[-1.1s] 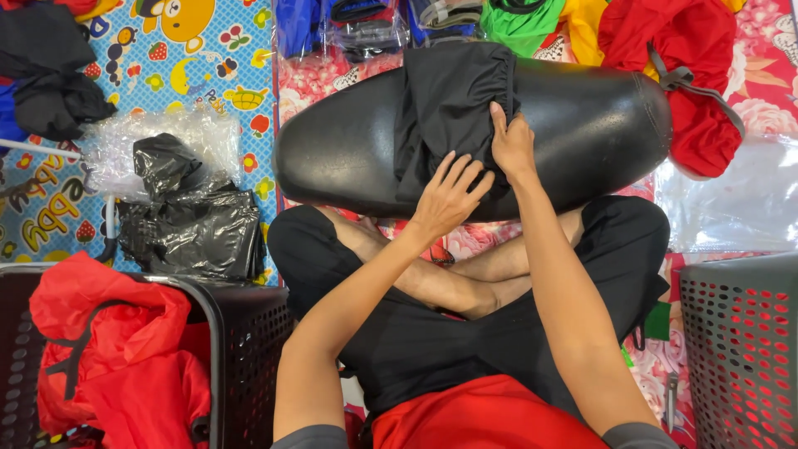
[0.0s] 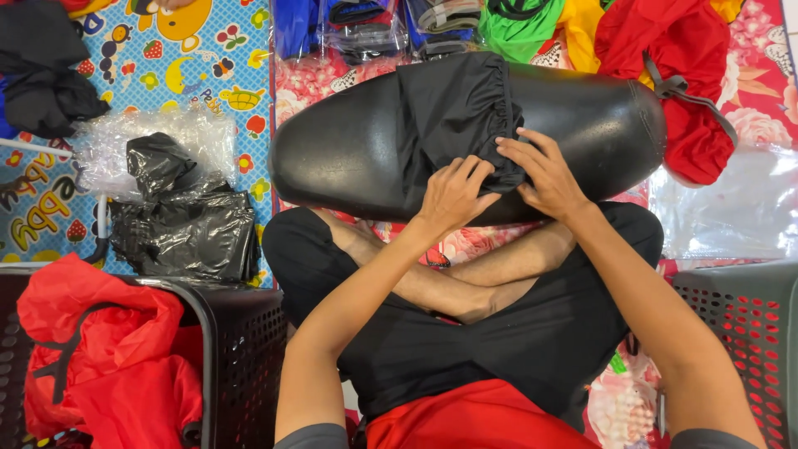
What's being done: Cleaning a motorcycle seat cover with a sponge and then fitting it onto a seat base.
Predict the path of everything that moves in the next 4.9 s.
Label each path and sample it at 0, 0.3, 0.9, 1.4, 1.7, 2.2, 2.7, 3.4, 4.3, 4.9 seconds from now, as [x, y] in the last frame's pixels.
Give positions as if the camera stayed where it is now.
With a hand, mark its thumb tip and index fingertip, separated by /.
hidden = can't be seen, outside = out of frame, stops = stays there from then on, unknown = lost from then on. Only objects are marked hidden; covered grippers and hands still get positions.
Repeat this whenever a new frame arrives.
black fabric seat cover: [456, 125] [460, 134] [463, 111] [455, 107] [452, 108] [452, 111] [456, 104] [459, 106] [457, 99] [443, 108]
left hand: [498, 187]/[489, 171] [488, 230]/[486, 160] [433, 127]/[424, 140] [415, 97]/[419, 119] [409, 93]/[413, 113] [402, 84]/[397, 95] [412, 60]/[404, 56] [499, 47]/[481, 61] [505, 22]/[497, 32] [404, 84]/[393, 88]
right hand: [519, 175]/[499, 148] [535, 168]/[519, 158] [504, 110]/[523, 97] [499, 82]/[513, 80] [504, 78]/[507, 77] [505, 62]/[517, 69] [509, 65]/[504, 83] [499, 72]/[498, 85] [503, 69]/[494, 88] [503, 60]/[511, 72]

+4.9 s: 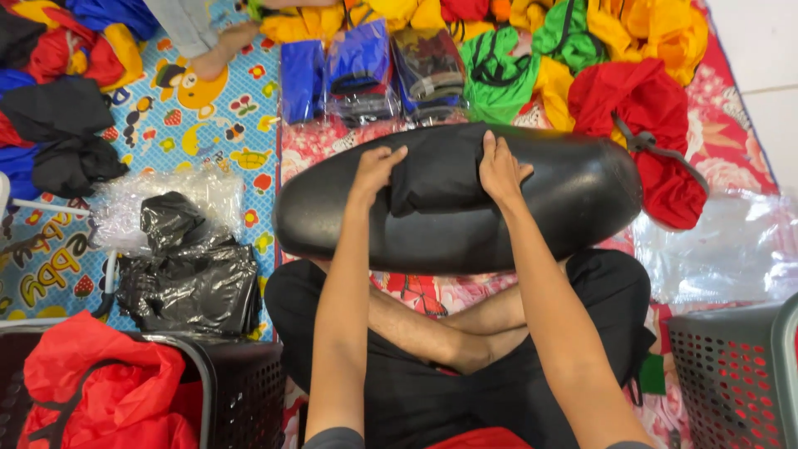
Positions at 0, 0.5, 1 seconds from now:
black fabric seat cover: [439, 171] [438, 171] [431, 155]
right hand: [490, 130]/[499, 139] [482, 135]/[491, 147] [472, 124]/[480, 133]

